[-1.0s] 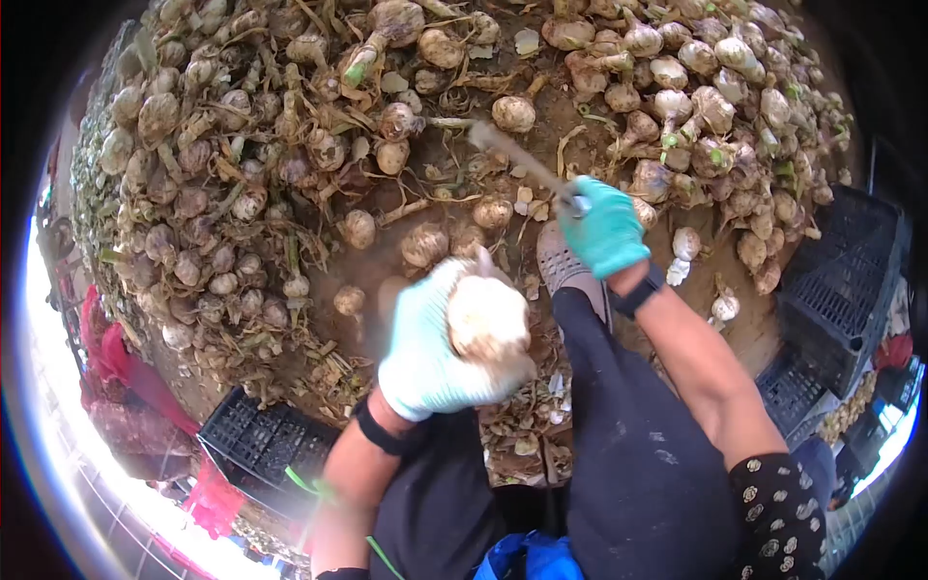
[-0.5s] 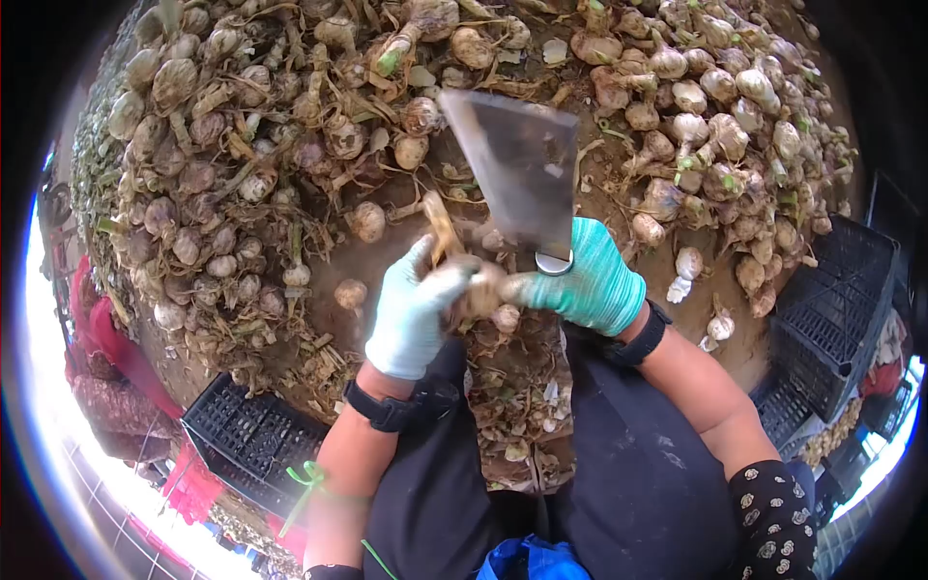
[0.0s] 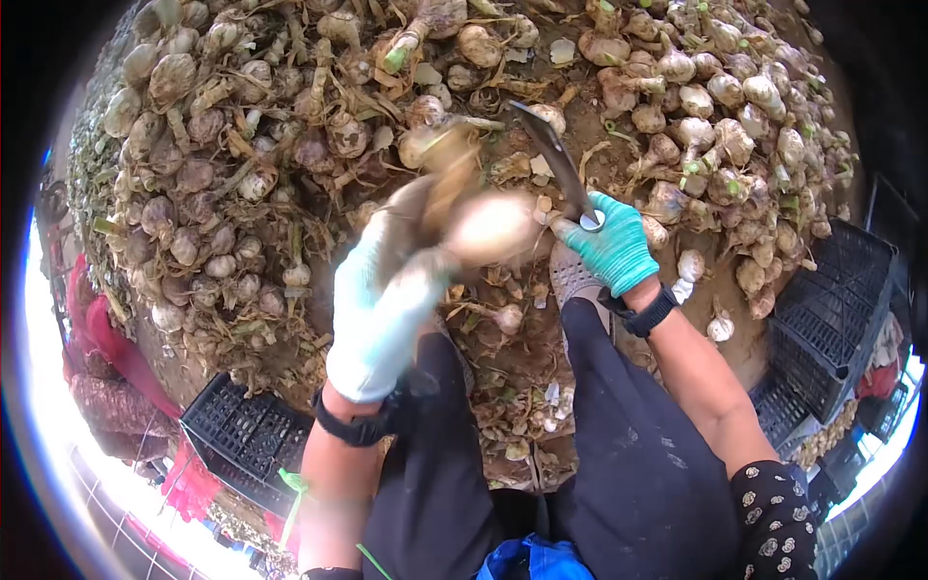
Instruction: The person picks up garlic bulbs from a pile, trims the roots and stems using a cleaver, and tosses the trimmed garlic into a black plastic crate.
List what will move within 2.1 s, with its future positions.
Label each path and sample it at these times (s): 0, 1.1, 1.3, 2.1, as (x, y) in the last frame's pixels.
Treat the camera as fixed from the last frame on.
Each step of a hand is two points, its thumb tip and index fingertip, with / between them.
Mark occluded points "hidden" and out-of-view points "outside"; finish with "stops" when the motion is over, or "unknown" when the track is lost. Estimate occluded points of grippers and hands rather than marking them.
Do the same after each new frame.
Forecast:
metal cleaver: (552, 154) (453, 347) (478, 227) (503, 183)
garlic bulb: (490, 228) (463, 274) (490, 312) (475, 287)
left hand: (439, 253)/(436, 192) (449, 262)/(466, 242) (527, 365)/(505, 276) (484, 276)/(466, 234)
right hand: (558, 225)/(570, 217) (536, 292)/(525, 277) (552, 238)/(545, 224) (556, 224)/(554, 211)

